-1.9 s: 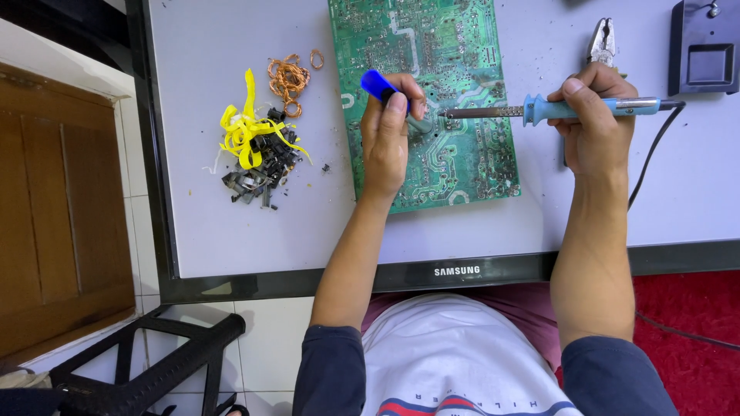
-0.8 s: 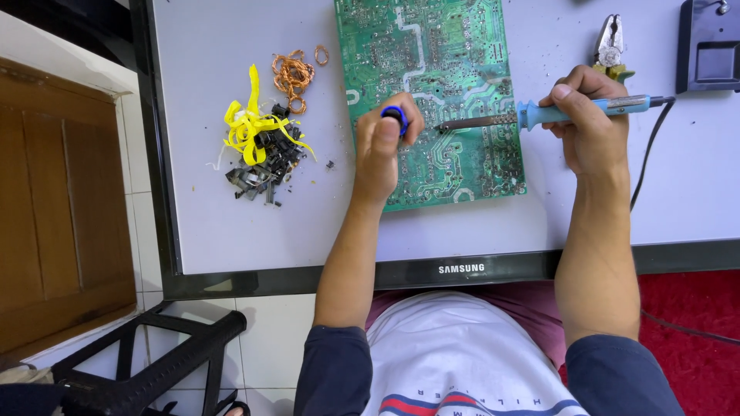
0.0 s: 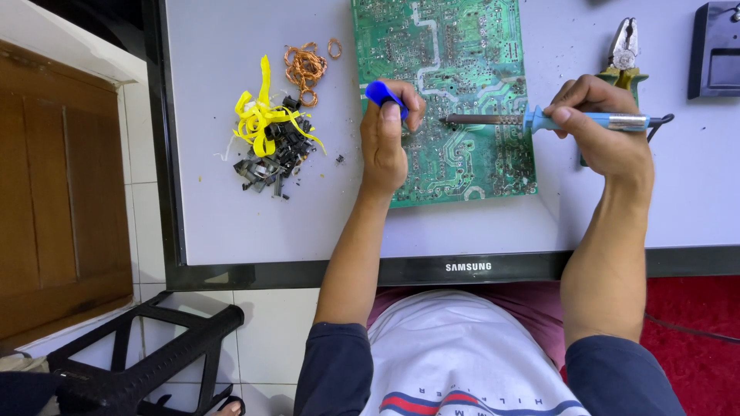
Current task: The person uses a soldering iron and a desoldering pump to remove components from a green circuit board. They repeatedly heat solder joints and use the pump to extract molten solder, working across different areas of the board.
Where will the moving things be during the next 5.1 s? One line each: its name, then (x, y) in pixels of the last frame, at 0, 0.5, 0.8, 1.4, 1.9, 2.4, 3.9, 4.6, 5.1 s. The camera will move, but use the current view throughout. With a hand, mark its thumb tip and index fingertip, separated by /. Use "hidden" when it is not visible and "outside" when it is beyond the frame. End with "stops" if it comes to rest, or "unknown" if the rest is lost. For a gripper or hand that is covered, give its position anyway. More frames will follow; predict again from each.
light blue soldering iron: (547, 120) (551, 112) (549, 116) (549, 113) (550, 107) (546, 107) (553, 89) stops
right hand: (553, 111)/(560, 116) (563, 99)/(570, 108) (558, 101)/(564, 109) (558, 97)/(566, 107) (564, 82)/(574, 105) (559, 82)/(570, 105) (591, 77)/(568, 79) (595, 78)/(573, 77) (595, 76)/(575, 76)

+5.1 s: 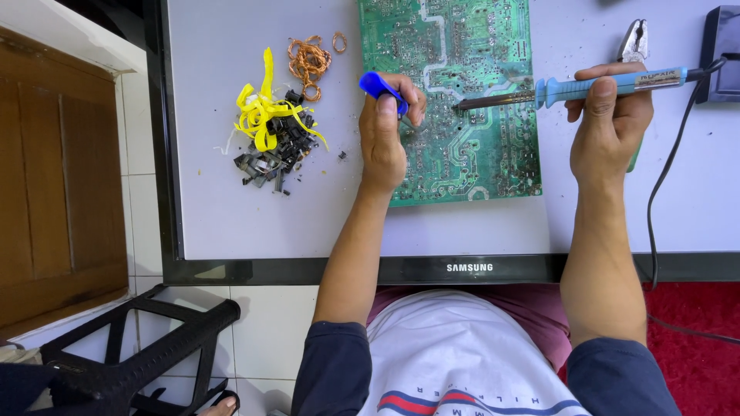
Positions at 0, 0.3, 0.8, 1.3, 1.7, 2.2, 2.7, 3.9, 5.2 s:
light blue soldering iron: (567, 90) (564, 100) (560, 106) (562, 102) (580, 97) (580, 96) (580, 92) (585, 76) (583, 74)
blue and grey desoldering pump: (397, 102) (396, 103) (397, 100) (423, 59) (430, 63) (435, 61) (416, 62) (408, 55) (401, 52)
left hand: (391, 99)/(413, 101) (389, 99)/(412, 102) (390, 97)/(413, 99) (414, 45)/(440, 49) (422, 48)/(443, 54) (451, 64)/(460, 62) (440, 54)/(444, 53) (414, 52)/(437, 54) (396, 44)/(424, 47)
right hand: (606, 79)/(585, 79) (594, 90)/(579, 90) (592, 98)/(573, 98) (594, 89)/(576, 91) (618, 79)/(595, 87) (618, 78)/(596, 86) (624, 73)/(601, 84) (633, 62)/(612, 72) (631, 56)/(605, 64)

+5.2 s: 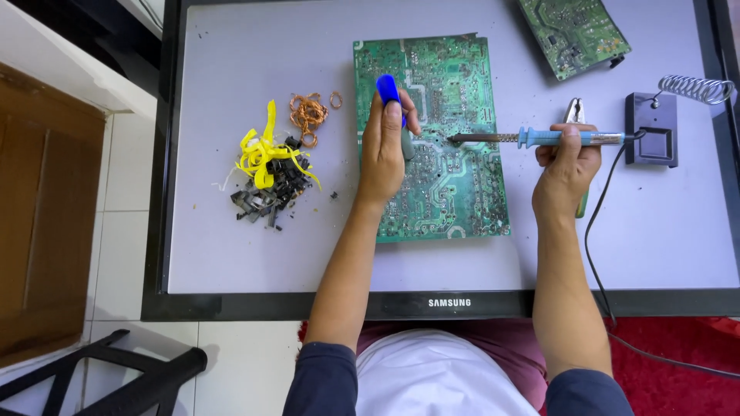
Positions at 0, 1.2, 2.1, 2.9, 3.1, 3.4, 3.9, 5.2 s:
light blue soldering iron: (539, 138) (543, 140) (554, 140) (536, 141) (536, 148) (526, 143) stops
blue and grey desoldering pump: (395, 111) (435, 95) (413, 113) (389, 137) (399, 130) (394, 132) stops
left hand: (392, 105)/(413, 109) (457, 94)/(448, 80) (437, 113)/(434, 109) (385, 126)/(405, 141) (402, 126)/(419, 130) (394, 126)/(412, 133) (384, 125)/(405, 129) (385, 126)/(405, 130)
right hand: (573, 126)/(555, 131) (575, 127)/(559, 137) (589, 127)/(574, 137) (570, 128)/(556, 139) (568, 130)/(556, 143) (559, 128)/(546, 138) stops

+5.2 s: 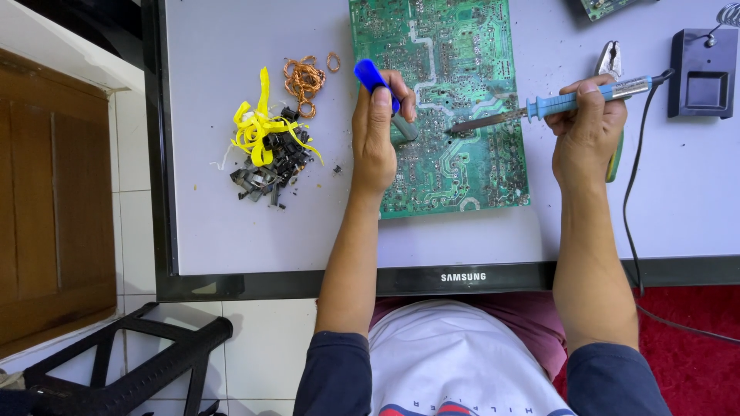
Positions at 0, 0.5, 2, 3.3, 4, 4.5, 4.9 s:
light blue soldering iron: (549, 105) (551, 102) (548, 102) (546, 101) (548, 108) (547, 109) (545, 125)
right hand: (588, 84)/(573, 99) (591, 79)/(575, 96) (585, 78)/(571, 94) (581, 76)/(566, 95) (571, 83)/(579, 103) (571, 82)/(576, 104) (567, 117)/(564, 120)

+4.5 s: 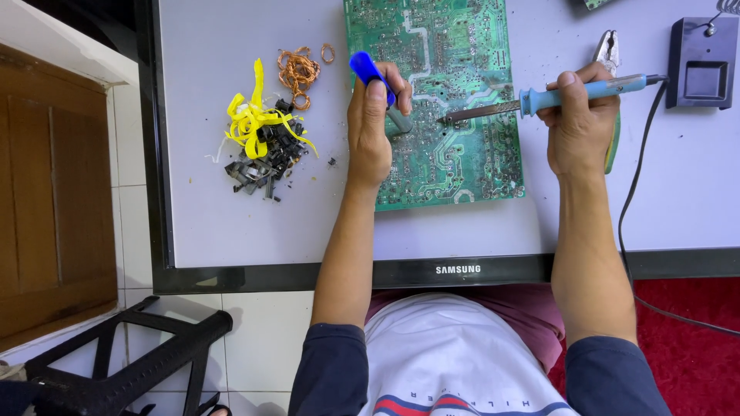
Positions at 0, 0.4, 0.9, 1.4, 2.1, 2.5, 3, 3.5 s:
light blue soldering iron: (542, 99) (540, 116) (543, 106) (540, 108) (539, 108) (543, 105) (534, 113) (533, 124)
right hand: (567, 72)/(571, 94) (562, 107)/(559, 110) (576, 80)/(571, 97) (570, 81)/(565, 98) (565, 82)/(565, 100) (577, 74)/(570, 95) (557, 83)/(552, 105) (549, 112)/(550, 126)

